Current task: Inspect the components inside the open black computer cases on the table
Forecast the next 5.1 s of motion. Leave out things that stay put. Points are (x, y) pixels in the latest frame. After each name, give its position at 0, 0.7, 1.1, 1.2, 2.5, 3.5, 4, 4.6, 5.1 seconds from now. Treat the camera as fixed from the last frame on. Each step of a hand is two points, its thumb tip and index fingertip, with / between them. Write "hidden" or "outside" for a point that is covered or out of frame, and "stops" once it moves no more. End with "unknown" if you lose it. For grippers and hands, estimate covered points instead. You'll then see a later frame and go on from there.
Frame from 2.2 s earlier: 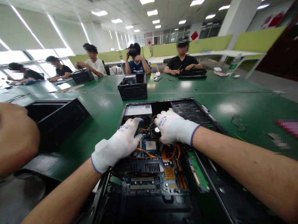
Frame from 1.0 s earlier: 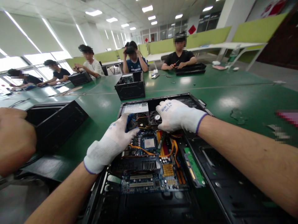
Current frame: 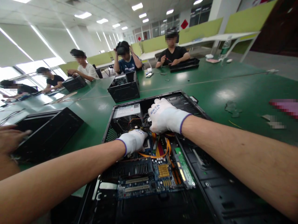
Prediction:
large black computer case with side panel: (155, 165) (155, 165) (155, 165) (155, 165) (155, 165) (155, 165) (151, 156) (86, 146) (64, 144)
small black CPU fan with white hub label: (149, 120) (149, 121) (149, 120) (149, 120) (150, 121) (148, 136) (148, 136) (148, 136) hidden
left hand: (143, 151)/(146, 140) (144, 147)/(148, 138) (144, 147)/(145, 140) (144, 147)/(145, 141) (144, 153)/(148, 137) (123, 210)/(129, 205) unknown
right hand: (150, 128)/(153, 119) (150, 128)/(153, 119) (151, 128)/(153, 119) (152, 128)/(153, 120) (152, 129)/(155, 120) (174, 116)/(179, 105) (201, 126)/(195, 126) (110, 117)/(121, 116) (121, 143)/(122, 133)

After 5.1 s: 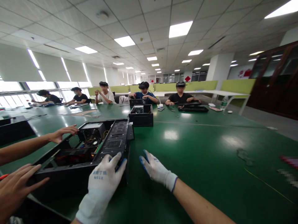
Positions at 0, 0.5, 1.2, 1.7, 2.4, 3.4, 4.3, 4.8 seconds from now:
large black computer case with side panel: (84, 156) (66, 145) stops
black computer case with green motherboard: (141, 115) (141, 115) (140, 115) (142, 117) (150, 138) (171, 189) (178, 191) (179, 191)
CPU cooler with turquoise fan: hidden hidden hidden hidden (146, 132) (146, 132) (170, 178) (182, 159)
left hand: (123, 159)/(119, 152) (130, 153)/(127, 151) (148, 158)/(147, 152) (149, 160)/(147, 154) (141, 152)/(140, 146) outside outside outside
right hand: (142, 167)/(141, 157) (175, 178)/(172, 166) (144, 118)/(147, 111) (144, 118)/(145, 115) (157, 149)/(160, 150) (178, 197)/(185, 190) (179, 165)/(184, 170) (181, 154)/(187, 157)

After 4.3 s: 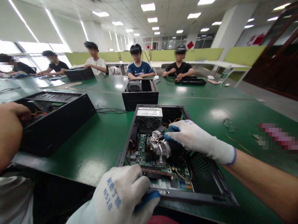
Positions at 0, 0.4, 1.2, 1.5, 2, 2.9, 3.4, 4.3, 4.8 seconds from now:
black computer case with green motherboard: (165, 156) (167, 155) (165, 156) (165, 156) (165, 156) (165, 156) (165, 156) (165, 156) (152, 150)
CPU cooler with turquoise fan: (159, 145) (173, 128) (172, 124) stops
left hand: (155, 194)/(144, 194) (153, 192)/(144, 193) (157, 151)/(154, 144) (157, 147)/(155, 140) (155, 147)/(156, 140) (158, 144)/(155, 142) (158, 144)/(154, 141) unknown
right hand: (169, 134)/(173, 138) (173, 124)/(178, 126) unknown

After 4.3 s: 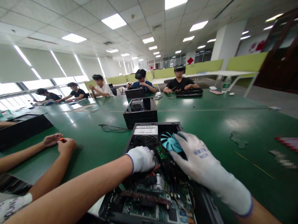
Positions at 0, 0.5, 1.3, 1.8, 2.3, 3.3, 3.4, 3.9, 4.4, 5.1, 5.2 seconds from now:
black computer case with green motherboard: (156, 177) (146, 171) (84, 161) (66, 153) (58, 145) stops
black computer case with red expansion card: (141, 112) (141, 112) (141, 112) (141, 112) (140, 113) (149, 131) (149, 135) (157, 150) (161, 160) (166, 176) (165, 172)
right hand: (174, 151)/(174, 138) (176, 154)/(170, 141) (109, 148)/(116, 138) (139, 140)/(145, 133) (142, 119)/(146, 110) (152, 142)/(157, 135) (155, 149)/(160, 140) (164, 175)/(167, 162) (171, 197)/(172, 180) (173, 181)/(178, 173) (165, 166)/(172, 158)

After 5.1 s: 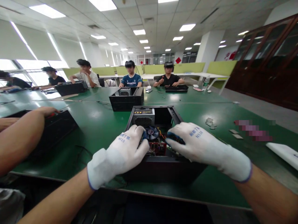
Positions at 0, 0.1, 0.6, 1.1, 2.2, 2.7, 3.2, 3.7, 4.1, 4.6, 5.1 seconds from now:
CPU cooler with dark blue fan: (151, 133) (151, 133) (150, 127) (160, 127) stops
left hand: (141, 142)/(143, 144) (141, 133)/(142, 136) (144, 123)/(145, 120) (148, 127)/(149, 123) (147, 140)/(149, 132) (148, 140)/(149, 135) (147, 140)/(149, 135) (148, 140)/(148, 135) (147, 140)/(147, 135) (148, 139)/(149, 135) (148, 139)/(149, 134)
right hand: (167, 141)/(170, 138) (160, 135)/(165, 131) (150, 143)/(153, 130) (163, 141)/(161, 130) (155, 135)/(159, 128) (161, 139)/(161, 127) stops

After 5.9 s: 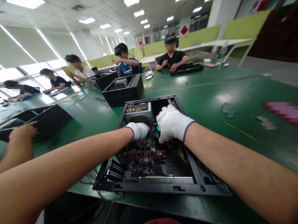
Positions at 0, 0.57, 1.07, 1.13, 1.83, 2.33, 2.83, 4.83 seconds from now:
black computer case with red expansion card: (156, 149) (156, 149) (148, 151) (145, 151) (75, 139) (30, 140) stops
CPU cooler with dark blue fan: (158, 129) (148, 132) (138, 136) (138, 136) (138, 136) (138, 136) hidden hidden
black computer case with yellow-labelled fan: (123, 91) (123, 91) (123, 91) (123, 91) (123, 91) (123, 91) (123, 92) (151, 150)
right hand: (160, 143)/(160, 126) (148, 144)/(152, 127) (195, 137)/(182, 126) (189, 136)/(177, 125) (101, 121)/(103, 119) (105, 103)/(112, 100) (120, 94)/(124, 90) (162, 187)/(162, 173)

